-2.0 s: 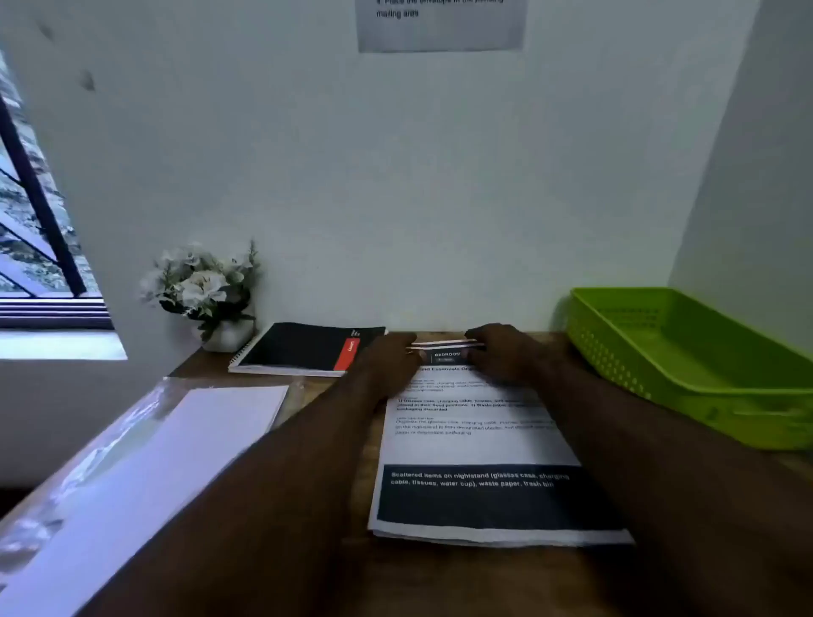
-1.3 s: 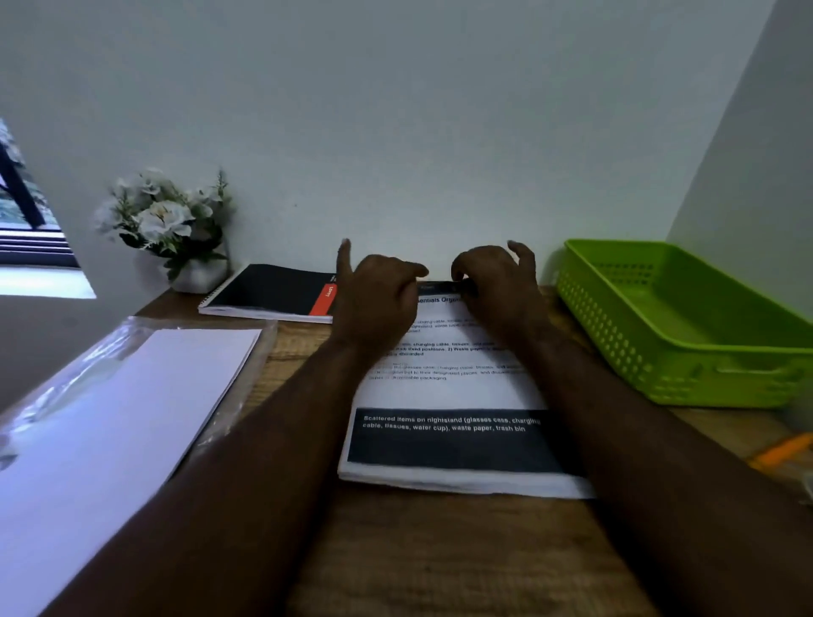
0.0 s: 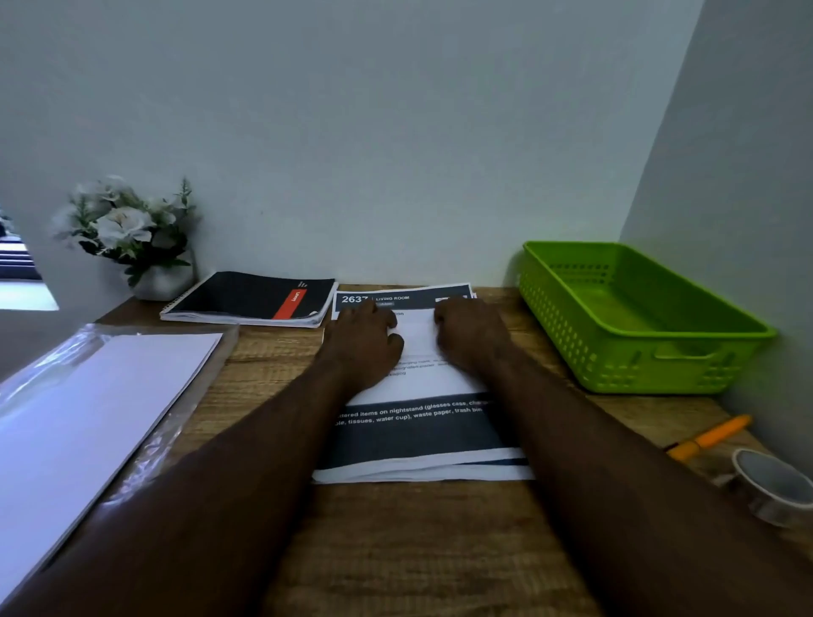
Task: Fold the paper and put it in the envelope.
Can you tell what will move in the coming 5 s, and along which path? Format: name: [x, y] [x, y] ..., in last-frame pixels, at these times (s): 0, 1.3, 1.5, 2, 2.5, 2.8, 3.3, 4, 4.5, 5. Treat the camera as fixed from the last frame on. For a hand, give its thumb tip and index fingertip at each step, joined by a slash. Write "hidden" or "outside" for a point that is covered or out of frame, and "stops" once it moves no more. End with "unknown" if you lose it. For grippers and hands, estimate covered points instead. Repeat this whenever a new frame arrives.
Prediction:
printed paper sheet: [419, 375] [410, 375] [405, 343] [400, 348] [400, 364] [423, 348] [411, 353] [399, 349] [401, 333] [403, 332]
left hand: [393, 333]/[392, 320] [380, 325]/[381, 296] [365, 294]/[374, 288] [382, 330]/[384, 329] [388, 335]/[388, 322] [385, 333]/[387, 314] [391, 331]/[400, 312] [375, 321]/[374, 304] [370, 296]/[370, 306] [383, 330]/[386, 325]
right hand: [449, 322]/[440, 316] [414, 333]/[411, 316] [422, 291]/[414, 281] [412, 336]/[411, 341] [400, 330]/[400, 329] [469, 335]/[470, 332] [415, 331]/[417, 323] [410, 333]/[417, 314] [415, 310]/[412, 307] [412, 335]/[409, 337]

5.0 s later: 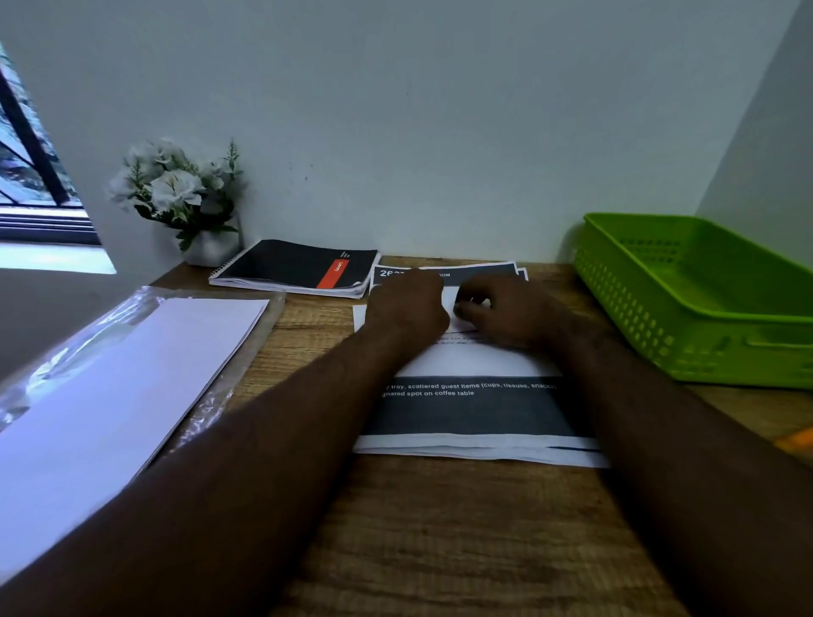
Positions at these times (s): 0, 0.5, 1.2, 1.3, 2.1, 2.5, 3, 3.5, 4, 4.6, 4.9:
printed paper sheet: [451, 305] [443, 306] [454, 309] [450, 308] [443, 319] [432, 323] [443, 285] [442, 333] [445, 332] [442, 330] [441, 324]
left hand: [431, 302]/[433, 297] [430, 305]/[430, 299] [430, 309]/[441, 294] [431, 310]/[439, 295] [438, 321]/[420, 295] [415, 327]/[377, 296] [399, 279]/[397, 231] [425, 329]/[419, 310] [424, 329]/[415, 301] [431, 340]/[417, 287] [412, 308]/[420, 288]
right hand: [460, 308]/[457, 311] [442, 306]/[439, 302] [473, 298]/[470, 292] [455, 306]/[457, 303] [454, 320]/[462, 295] [452, 320]/[483, 298] [481, 264]/[493, 260] [468, 323]/[460, 317] [469, 322]/[465, 304] [467, 317]/[453, 299] [471, 308]/[459, 299]

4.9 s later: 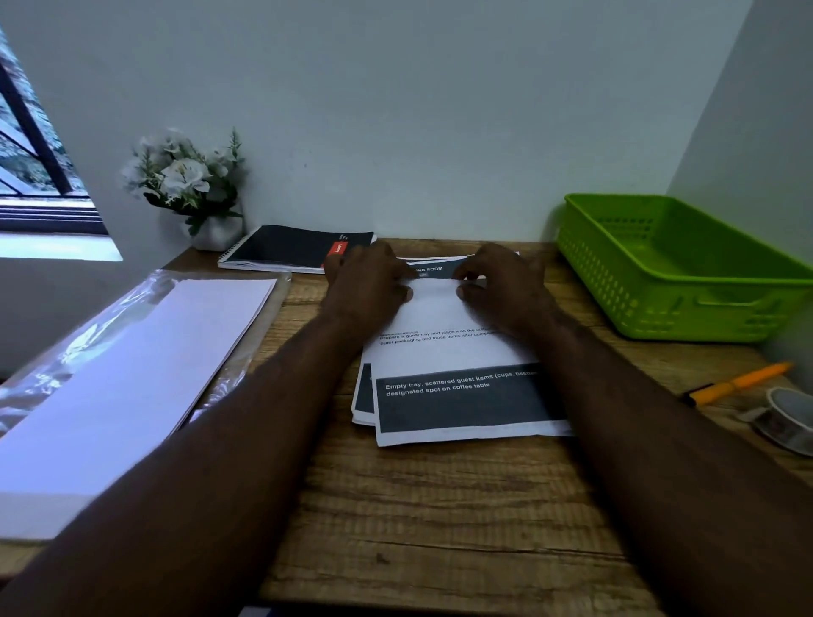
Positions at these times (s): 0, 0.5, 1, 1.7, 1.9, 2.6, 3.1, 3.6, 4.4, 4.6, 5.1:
printed paper sheet: [436, 295] [436, 309] [434, 299] [398, 319] [394, 321] [402, 315] [369, 316] stops
white envelope: [142, 365] [142, 365] [142, 365] [142, 365] [142, 365] [197, 374] [270, 237] [378, 244] [345, 235] [335, 242] [340, 251]
left hand: [409, 282]/[416, 264] [399, 290]/[403, 298] [407, 287]/[400, 302] [349, 297]/[349, 298] [324, 286]/[331, 278] [243, 299]/[224, 278] [255, 72]/[232, 96] [362, 237]/[361, 230] [323, 192]/[370, 212] [308, 189]/[359, 204] [297, 188]/[367, 202]
right hand: [462, 282]/[451, 274] [478, 284]/[465, 288] [465, 289]/[453, 290] [425, 300]/[425, 298] [423, 293]/[423, 284] [375, 313]/[373, 307] [366, 256]/[367, 226] [404, 293]/[417, 231] [410, 269]/[413, 259] [399, 255]/[419, 248] [391, 320]/[391, 273]

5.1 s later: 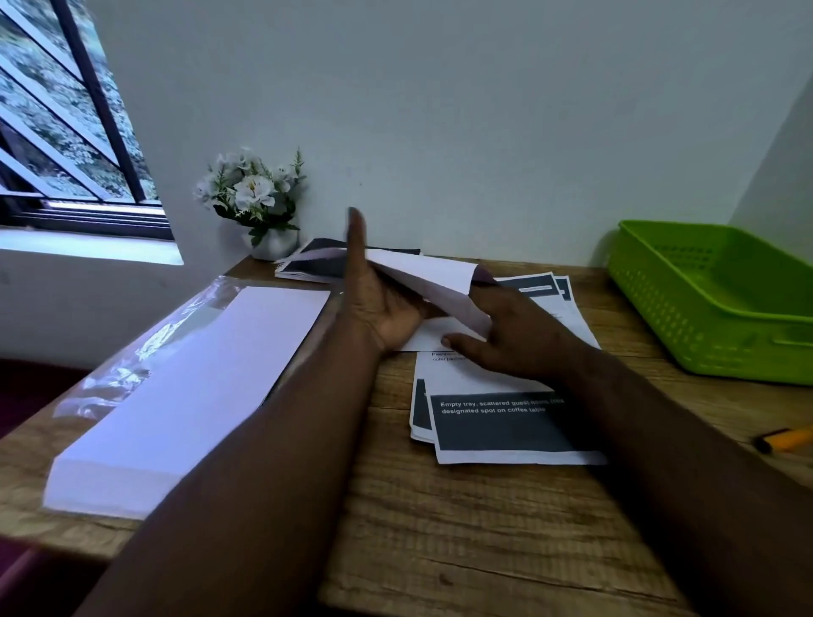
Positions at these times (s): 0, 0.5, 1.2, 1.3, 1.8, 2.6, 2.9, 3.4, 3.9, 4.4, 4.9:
printed paper sheet: [438, 335] [438, 335] [438, 335] [438, 335] [483, 334] [558, 288] [555, 303] [528, 299] [470, 307] hidden hidden
white envelope: [400, 268] [387, 275] [391, 254] [396, 252] [372, 258] [363, 260] [362, 260] [362, 262] [363, 262] [400, 265] [441, 249]
left hand: [368, 208]/[427, 223] [265, 217]/[328, 227] [344, 216]/[405, 228] [370, 215]/[414, 233] [339, 220]/[380, 231] [323, 222]/[361, 227] [321, 223]/[361, 231] [321, 223]/[361, 232] [326, 223]/[368, 230] [368, 219]/[420, 243] [398, 222]/[428, 240]
right hand: [446, 338]/[446, 292] [435, 371]/[417, 294] [422, 371]/[416, 282] [423, 370]/[418, 279] [482, 351]/[485, 300] [566, 283]/[536, 274] [581, 295]/[554, 291] [548, 291]/[530, 293] [522, 303]/[505, 261] [455, 307]/[473, 236] [483, 319]/[458, 277]

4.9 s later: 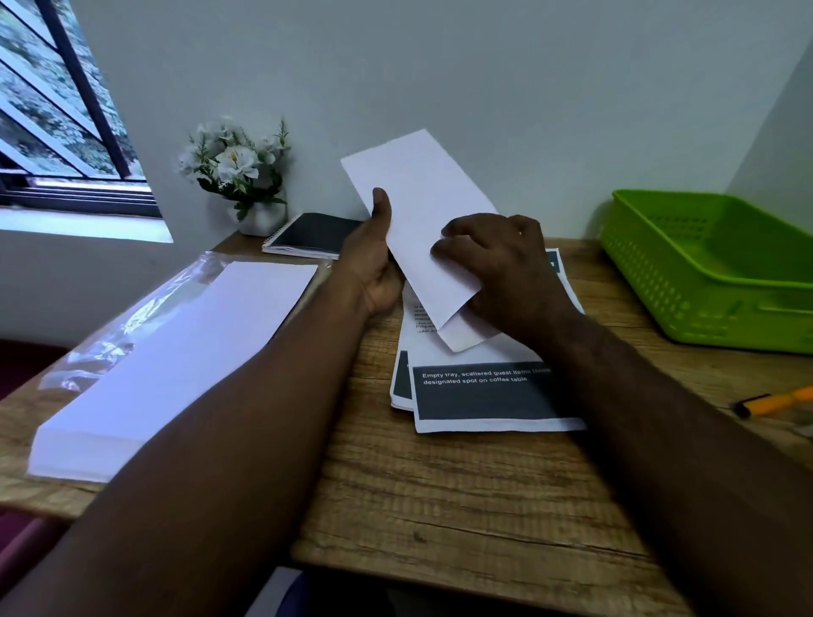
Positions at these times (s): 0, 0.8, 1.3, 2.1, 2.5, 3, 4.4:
white envelope: [426, 219] [446, 273] [450, 273] [455, 266] [462, 276] [440, 254] [492, 220]
left hand: [382, 192]/[415, 211] [458, 339]/[456, 311] [440, 329]/[452, 319] [462, 331]/[453, 309] [457, 328]/[448, 311] [466, 322]/[468, 304] [460, 230]/[477, 220]
right hand: [469, 290]/[443, 247] [463, 351]/[449, 317] [460, 329]/[459, 318] [473, 327]/[463, 327] [515, 329]/[507, 322] [497, 325]/[493, 325] [514, 227]/[521, 209]

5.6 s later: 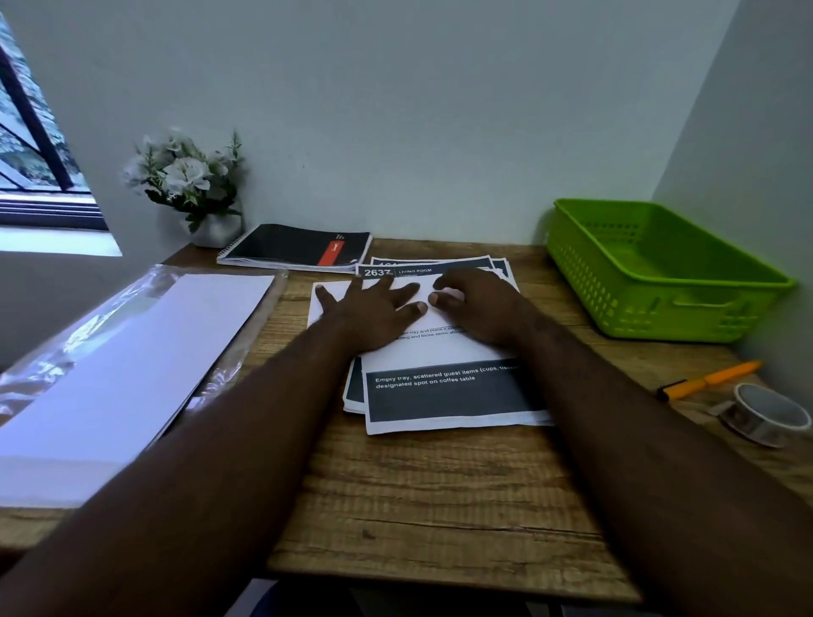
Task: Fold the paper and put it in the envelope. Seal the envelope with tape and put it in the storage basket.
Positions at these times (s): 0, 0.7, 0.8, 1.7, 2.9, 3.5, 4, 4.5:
roll of clear tape: [763, 413] [763, 413] [763, 413] [763, 413] [427, 269] [425, 277] stops
left hand: [426, 302]/[415, 281] [425, 308]/[420, 283] [425, 307]/[420, 283] [581, 378]/[581, 305] [439, 273]/[441, 267] [435, 298]/[433, 288] [433, 283]/[429, 274] [436, 270]/[416, 255]
right hand: [432, 291]/[434, 286] [460, 286]/[474, 268] [467, 288]/[482, 269] [651, 365]/[634, 334] [437, 250]/[436, 243] [439, 254]/[436, 248] [442, 244]/[439, 243] [448, 241]/[444, 243]

